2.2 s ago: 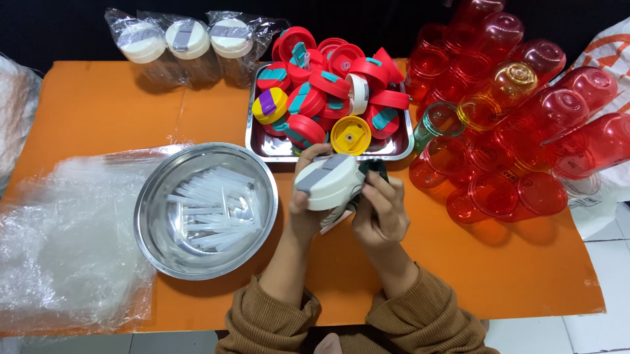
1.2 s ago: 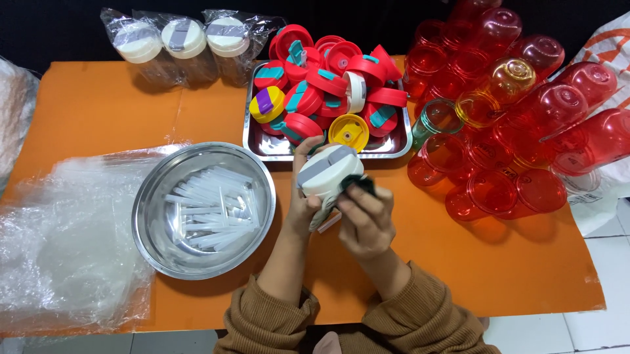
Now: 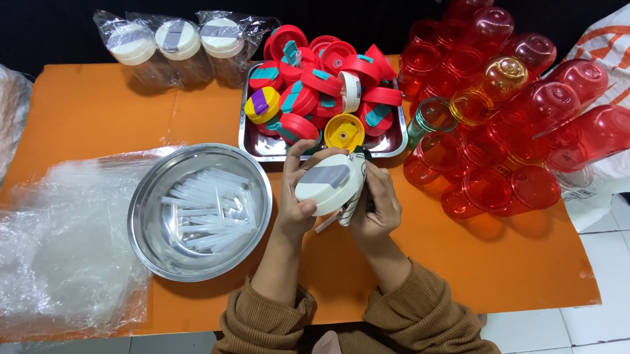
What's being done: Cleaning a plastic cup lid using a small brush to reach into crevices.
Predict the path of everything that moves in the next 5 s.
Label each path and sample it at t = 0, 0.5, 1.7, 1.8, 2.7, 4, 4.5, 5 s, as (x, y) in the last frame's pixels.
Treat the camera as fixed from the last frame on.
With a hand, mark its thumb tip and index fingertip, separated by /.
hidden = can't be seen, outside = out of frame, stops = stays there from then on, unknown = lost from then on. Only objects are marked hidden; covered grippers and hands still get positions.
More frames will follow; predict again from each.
white cup lid with grey flap: (327, 184) (327, 174) (291, 162) (294, 158) (313, 181) (326, 167) (358, 186) (340, 175)
green and white patterned cloth: (356, 185) (323, 203) (313, 210) (299, 219) (326, 204) (330, 219) (379, 201) (354, 218)
left hand: (313, 211)/(310, 138) (314, 200)/(309, 135) (238, 162)/(270, 129) (251, 166)/(289, 136) (279, 180)/(315, 146) (334, 196)/(317, 133) (372, 222)/(357, 158) (360, 209)/(334, 144)
right hand: (362, 176)/(358, 169) (342, 206)/(326, 209) (327, 204)/(320, 198) (315, 218)/(302, 214) (336, 206)/(326, 207) (339, 212)/(368, 193) (389, 186)/(413, 169) (366, 193)/(371, 193)

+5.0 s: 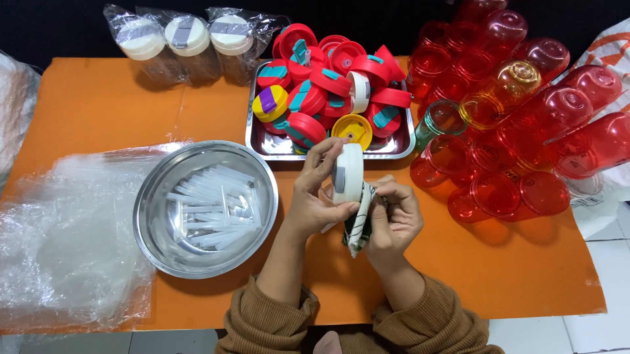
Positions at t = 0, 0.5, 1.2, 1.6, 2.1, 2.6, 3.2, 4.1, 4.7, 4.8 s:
white cup lid with grey flap: (348, 175) (310, 152) (330, 158) (328, 153) (334, 166) (342, 171) (327, 176) (317, 179) stops
green and white patterned cloth: (360, 218) (370, 207) (342, 192) (340, 193) (354, 197) (367, 178) (356, 178) (353, 178) (336, 192) (334, 192)
left hand: (367, 210)/(343, 143) (274, 155)/(277, 125) (321, 189)/(315, 133) (338, 189)/(302, 124) (351, 203)/(313, 134) (359, 190)/(335, 166) (310, 176)/(318, 160) (284, 168)/(309, 145) (285, 167)/(317, 145) (288, 169)/(321, 148)
right hand: (373, 194)/(377, 194) (382, 198)/(412, 189) (353, 190)/(350, 186) (353, 190)/(349, 182) (372, 192)/(368, 174) (362, 183)/(377, 165) (350, 187)/(343, 181) (352, 191)/(347, 181) (338, 198)/(332, 184) (335, 198)/(331, 183)

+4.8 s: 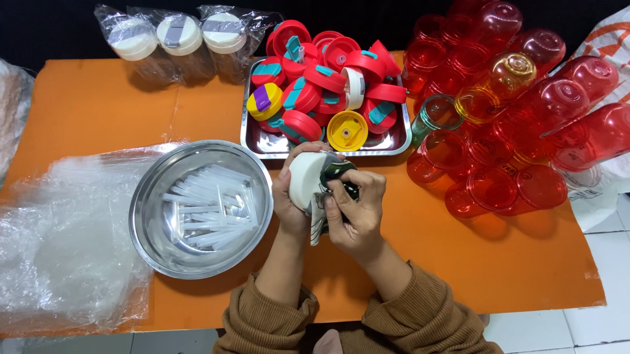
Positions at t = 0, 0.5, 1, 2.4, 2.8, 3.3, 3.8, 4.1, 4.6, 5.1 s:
white cup lid with grey flap: (313, 180) (317, 179) (322, 184) (306, 173) (305, 170) (320, 179) (310, 171) (306, 170) (305, 177) (301, 176)
green and white patterned cloth: (331, 192) (329, 194) (335, 183) (337, 181) (332, 173) (347, 184) (367, 183) (336, 174) (342, 177) (338, 179)
left hand: (283, 170)/(316, 147) (281, 172)/(329, 140) (306, 171)/(341, 157) (298, 193)/(303, 145) (316, 184)/(300, 145) (335, 193)/(322, 150) (280, 175)/(303, 140) (288, 180)/(295, 144) (287, 181)/(299, 147) (290, 184)/(292, 150)
right hand: (331, 197)/(327, 182) (331, 205)/(327, 188) (336, 198)/(333, 179) (315, 207)/(324, 190) (318, 208)/(323, 176) (361, 198)/(352, 172) (391, 188)/(375, 178) (329, 203)/(314, 198) (318, 204)/(321, 194) (321, 208)/(316, 195)

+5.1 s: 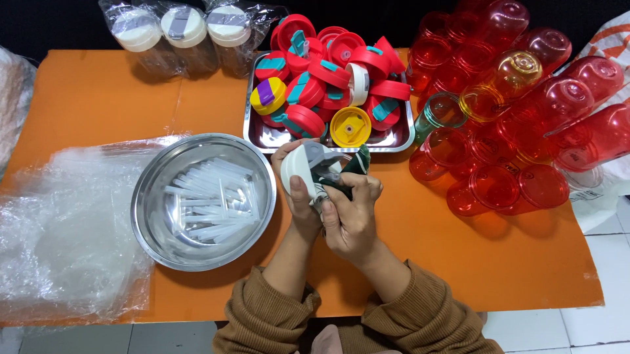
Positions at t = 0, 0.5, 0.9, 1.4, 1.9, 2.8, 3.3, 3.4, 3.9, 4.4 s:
white cup lid with grey flap: (306, 172) (301, 171) (303, 172) (311, 165) (319, 160) (321, 164) (317, 163) (320, 165) (312, 161) (324, 166)
green and white patterned cloth: (344, 175) (337, 177) (332, 177) (337, 174) (366, 184) (348, 167) (346, 165) (349, 163) (351, 165) (358, 162)
left hand: (295, 179)/(298, 145) (281, 174)/(289, 145) (290, 172)/(300, 144) (301, 161)/(303, 136) (287, 153)/(298, 132) (324, 174)/(305, 141) (326, 171)/(302, 141) (332, 173)/(309, 143) (321, 164)/(296, 141) (335, 170)/(312, 144)
right hand: (326, 204)/(321, 192) (332, 193)/(326, 187) (331, 194)/(327, 193) (329, 188)/(325, 184) (385, 182)/(373, 172) (358, 180)/(329, 170) (358, 172)/(328, 168) (361, 172)/(331, 166) (360, 175)/(331, 160) (365, 167)/(339, 153)

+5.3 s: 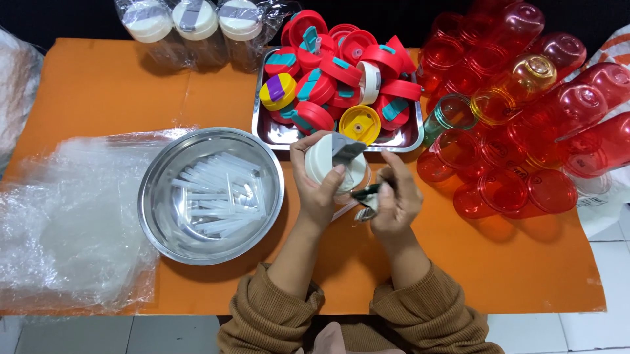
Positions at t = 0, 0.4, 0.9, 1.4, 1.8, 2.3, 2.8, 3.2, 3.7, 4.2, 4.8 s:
white cup lid with grey flap: (336, 162) (338, 166) (330, 161) (343, 163) (359, 169) (363, 172) (358, 168) (344, 162) (336, 162) (336, 163) (340, 170)
green and white patterned cloth: (369, 200) (361, 199) (360, 203) (362, 201) (368, 207) (368, 205) (367, 204) (369, 202) (358, 184) (343, 189) (361, 180)
left hand: (341, 168)/(317, 139) (346, 170)/(329, 143) (323, 155)/(316, 139) (325, 154)/(330, 133) (356, 171)/(344, 144) (362, 173)/(350, 146) (352, 169)/(344, 144) (321, 156)/(340, 131) (294, 154)/(324, 125) (300, 155)/(331, 137) (336, 171)/(354, 135)
right hand: (386, 185)/(386, 154) (372, 172)/(374, 150) (341, 187)/(345, 178) (337, 192)/(352, 172) (352, 202)/(363, 177) (356, 196)/(368, 179) (351, 196)/(360, 176) (378, 201)/(382, 180) (357, 183)/(355, 174) (340, 199)/(336, 183) (367, 189)/(358, 166)

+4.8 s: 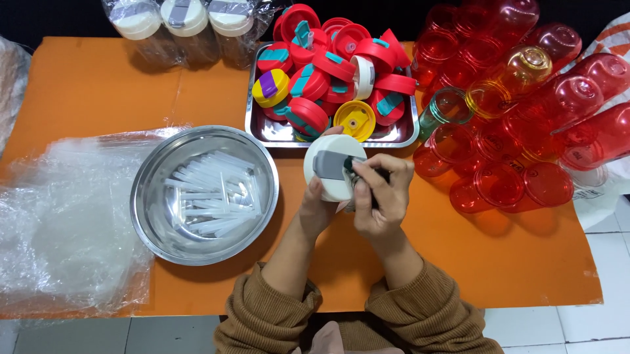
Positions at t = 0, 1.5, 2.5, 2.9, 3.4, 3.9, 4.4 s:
white cup lid with grey flap: (335, 167) (333, 179) (324, 159) (322, 164) (333, 171) (336, 171) (322, 168)
green and white patterned cloth: (356, 177) (360, 185) (350, 188) (340, 188) (354, 191) (370, 191) (338, 208)
left hand: (331, 168)/(349, 131) (309, 146)/(348, 137) (286, 149)/(327, 128) (329, 168)/(343, 153) (346, 190)/(338, 143) (329, 172)/(352, 144) (310, 157)/(331, 143)
right hand: (363, 186)/(353, 162) (367, 187)/(357, 154) (343, 186)/(342, 172) (341, 199)/(333, 166) (364, 198)/(354, 171) (380, 178)/(391, 172) (351, 182)/(340, 178)

